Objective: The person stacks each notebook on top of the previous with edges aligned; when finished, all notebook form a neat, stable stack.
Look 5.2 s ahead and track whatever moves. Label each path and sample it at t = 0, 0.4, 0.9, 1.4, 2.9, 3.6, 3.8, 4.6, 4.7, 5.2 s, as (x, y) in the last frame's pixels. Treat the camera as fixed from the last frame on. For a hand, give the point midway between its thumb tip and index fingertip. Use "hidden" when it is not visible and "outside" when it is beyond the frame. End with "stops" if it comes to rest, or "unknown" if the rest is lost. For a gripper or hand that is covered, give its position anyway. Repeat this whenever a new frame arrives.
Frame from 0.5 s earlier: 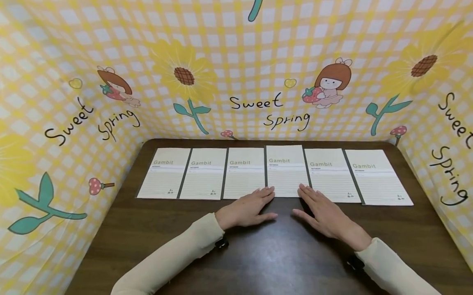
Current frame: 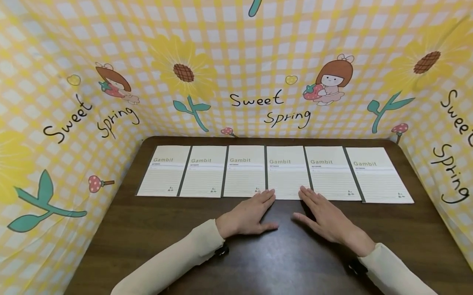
cream Gambit notebook: (287, 172) (288, 177) (289, 176) (289, 177) (256, 170) (245, 171) stops
left hand: (268, 209) (269, 212) (258, 195) (255, 193) (227, 186) (215, 189) (215, 189) (215, 187) (213, 187) (195, 189)
right hand: (288, 201) (289, 207) (307, 198) (304, 197) (269, 187) (256, 190) (256, 190) (255, 189) (254, 187) (230, 190)

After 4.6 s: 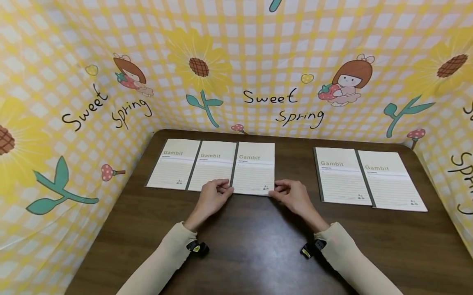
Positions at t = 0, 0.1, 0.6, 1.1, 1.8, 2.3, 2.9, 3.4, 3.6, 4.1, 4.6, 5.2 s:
cream Gambit notebook: (213, 165) (213, 165) (213, 165) (213, 165) (212, 171) (210, 178) (211, 179) (211, 180) (211, 180) (204, 178) (204, 173) (225, 169)
left hand: (224, 183) (222, 183) (205, 183) (205, 190) (205, 196) (202, 206) (182, 192) (177, 192) (177, 192) (170, 191) (170, 188) (193, 186)
right hand: (264, 187) (263, 185) (239, 187) (211, 204) (209, 210) (207, 216) (220, 202) (223, 198) (220, 199) (214, 200) (216, 196) (236, 189)

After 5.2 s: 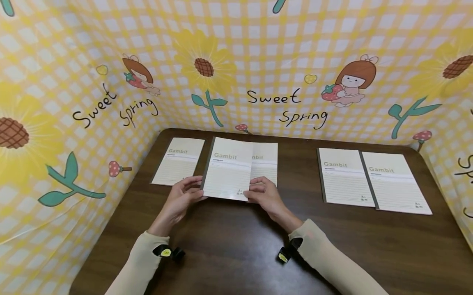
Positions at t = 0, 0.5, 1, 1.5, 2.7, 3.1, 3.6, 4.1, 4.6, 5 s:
cream Gambit notebook: (228, 168) (246, 165) (255, 165) stops
left hand: (196, 184) (215, 178) (225, 178) (228, 180) (227, 180) (224, 178) (198, 180) (166, 182) (164, 183) (169, 186)
right hand: (239, 188) (256, 181) (264, 179) (267, 181) (267, 182) (264, 176) (231, 184) (198, 196) (177, 194) (179, 195)

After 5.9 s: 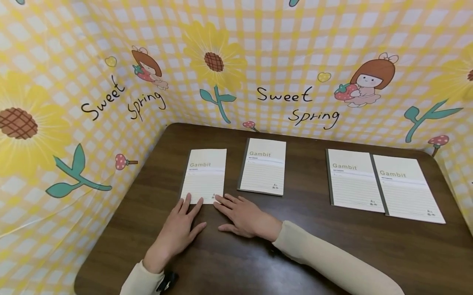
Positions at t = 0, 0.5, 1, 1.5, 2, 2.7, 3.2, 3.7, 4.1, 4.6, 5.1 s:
cream Gambit notebook: (203, 175) (204, 176) (205, 177) (205, 182) (207, 186) (218, 174) (244, 165) (263, 163) stops
left hand: (198, 209) (197, 206) (181, 189) (175, 192) (178, 199) (188, 186) (214, 176) (234, 171) stops

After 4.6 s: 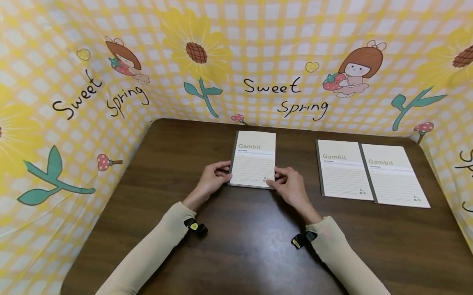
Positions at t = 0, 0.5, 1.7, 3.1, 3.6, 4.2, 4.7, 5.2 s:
cream Gambit notebook: (343, 169) (343, 169) (343, 169) (344, 170) (343, 171) (333, 177) (327, 183) (328, 183)
left hand: (224, 168) (224, 170) (227, 167) (316, 205) (319, 208) (307, 218) (300, 224) (304, 204)
right hand: (262, 174) (262, 174) (269, 177) (345, 202) (342, 203) (331, 215) (323, 222) (332, 211)

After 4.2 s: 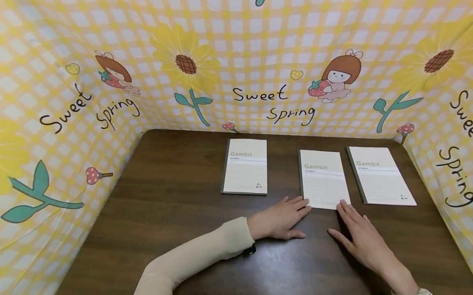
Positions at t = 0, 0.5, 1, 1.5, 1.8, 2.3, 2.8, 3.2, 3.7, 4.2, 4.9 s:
cream Gambit notebook: (323, 179) (318, 184) (319, 185) (318, 185) (320, 189) (316, 188) (288, 178) (265, 170) (247, 162) stops
left hand: (300, 220) (294, 227) (296, 206) (289, 192) (285, 192) (283, 196) (256, 189) (235, 183) (218, 175) stops
right hand: (323, 216) (316, 223) (323, 211) (339, 203) (334, 207) (328, 208) (299, 196) (277, 187) (259, 178) stops

